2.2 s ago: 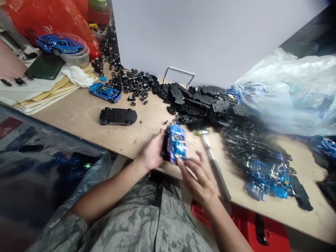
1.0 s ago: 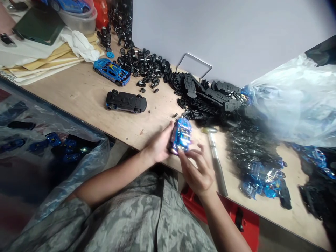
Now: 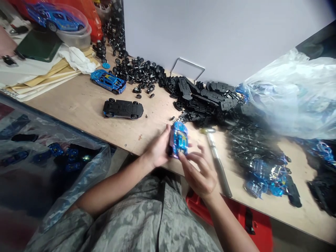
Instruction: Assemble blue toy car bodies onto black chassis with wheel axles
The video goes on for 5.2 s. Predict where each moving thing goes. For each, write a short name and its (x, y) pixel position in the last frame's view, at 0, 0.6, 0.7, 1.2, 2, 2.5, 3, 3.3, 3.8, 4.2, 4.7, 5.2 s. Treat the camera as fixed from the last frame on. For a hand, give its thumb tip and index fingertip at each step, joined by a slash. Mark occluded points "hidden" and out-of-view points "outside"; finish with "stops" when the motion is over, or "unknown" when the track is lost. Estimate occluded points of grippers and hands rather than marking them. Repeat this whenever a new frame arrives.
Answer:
blue toy car body: (180, 139) (181, 138) (181, 138) (184, 139) (200, 144) (198, 143) (193, 143) (194, 144) (193, 144) (192, 143) stops
left hand: (169, 125)/(187, 127) (168, 125)/(188, 130) (168, 125)/(188, 130) (172, 124)/(191, 129) (193, 136)/(203, 134) (184, 129)/(201, 138) (180, 125)/(197, 134) (180, 125)/(198, 132) (180, 125)/(197, 133) (179, 125)/(197, 133) (179, 124)/(196, 132) (179, 128)/(193, 133)
right hand: (185, 161)/(178, 154) (184, 161)/(177, 153) (184, 162)/(177, 154) (188, 165)/(182, 156) (201, 174)/(201, 165) (204, 169)/(207, 162) (198, 169)/(199, 162) (201, 169)/(202, 163) (197, 170)/(201, 164) (197, 170)/(200, 164) (196, 169)/(200, 162) (196, 165)/(196, 158)

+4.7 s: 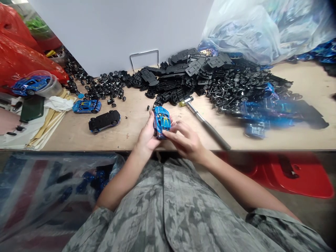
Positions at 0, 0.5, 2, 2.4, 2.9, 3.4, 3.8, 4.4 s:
blue toy car body: (162, 121) (163, 121) (166, 135) (166, 136) (166, 138) (166, 138) (167, 139) (169, 140)
left hand: (151, 111)/(169, 110) (154, 114)/(169, 112) (171, 142)/(170, 131) (172, 139)/(170, 133) (167, 139)/(167, 134) (169, 138)/(166, 136) (168, 140)/(166, 135) (170, 129)/(173, 133)
right hand: (172, 139)/(162, 132) (171, 136)/(162, 130) (174, 137)/(173, 129) (174, 140)/(172, 134) (175, 139)/(172, 134) (173, 142)/(171, 136) (173, 142)/(171, 136) (176, 138)/(172, 129)

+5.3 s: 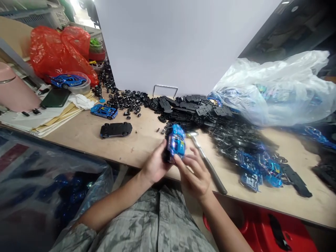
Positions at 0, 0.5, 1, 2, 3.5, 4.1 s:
blue toy car body: (177, 141) (172, 141) (171, 141) (171, 157) (169, 160) (171, 158)
left hand: (166, 138)/(181, 140) (161, 138)/(179, 140) (169, 142)/(177, 140) (174, 165)/(178, 153) (169, 162)/(168, 159) (170, 157)/(168, 151)
right hand: (181, 165)/(176, 157) (175, 164)/(169, 155) (175, 165)/(167, 156) (176, 163)/(179, 144) (174, 166)/(169, 156) (179, 164)/(175, 156)

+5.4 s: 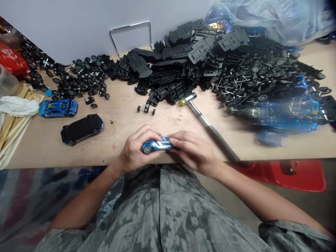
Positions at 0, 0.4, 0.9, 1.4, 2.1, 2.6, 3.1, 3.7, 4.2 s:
blue toy car body: (159, 145) (162, 146) (157, 146) (161, 145) (163, 144) (163, 139) (159, 149) (159, 149) hidden
black chassis with wheel axles: hidden (163, 150) (162, 150) (162, 150) (164, 149) (165, 144) (158, 140) stops
small hammer with yellow tip: (208, 126) (208, 126) (208, 126) (208, 126) (208, 126) (208, 126) (225, 140) (233, 175) (212, 172)
left hand: (163, 151)/(163, 142) (165, 151)/(165, 142) (164, 152)/(164, 143) (166, 151)/(163, 143) (164, 149)/(164, 143) (164, 144)/(160, 139) (160, 137)/(151, 135) (162, 139)/(152, 135) (161, 153)/(161, 131)
right hand: (174, 151)/(167, 144) (175, 150)/(169, 139) (171, 145)/(176, 151) (170, 151)/(165, 141) (171, 148)/(169, 140) (191, 145)/(194, 129) (230, 162)/(224, 146) (230, 195)/(227, 173) (221, 184)/(215, 166)

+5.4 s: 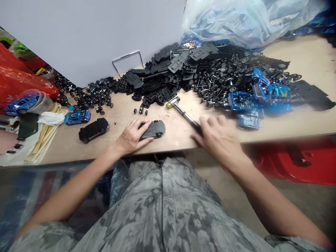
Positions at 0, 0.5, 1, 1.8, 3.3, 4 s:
blue toy car body: (154, 137) (156, 140) (162, 135) (155, 128) (158, 117) (157, 114)
black chassis with wheel axles: (152, 130) (150, 133) (154, 132) (154, 131) (148, 131) (149, 136)
small hammer with yellow tip: (190, 120) (190, 136) (198, 116) (190, 119) stops
left hand: (151, 140)/(153, 122) (152, 141)/(152, 125) (158, 139)/(158, 126) (151, 122)/(157, 113) (137, 116)/(147, 115) (148, 132)/(152, 123)
right hand: (193, 131)/(197, 124) (208, 154)/(199, 143) (208, 126)/(206, 115) (162, 142)/(160, 118) (162, 119)/(160, 106) (155, 124)/(154, 122)

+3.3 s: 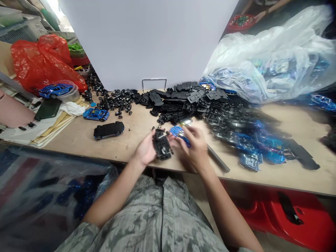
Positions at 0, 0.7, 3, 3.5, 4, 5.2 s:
left hand: (157, 128)/(165, 129) (164, 145)/(169, 138) (170, 142)/(169, 139) (170, 142)/(168, 140) (171, 143)/(168, 139) (154, 138)/(164, 137)
right hand: (179, 137)/(179, 126) (173, 140)/(172, 138) unknown

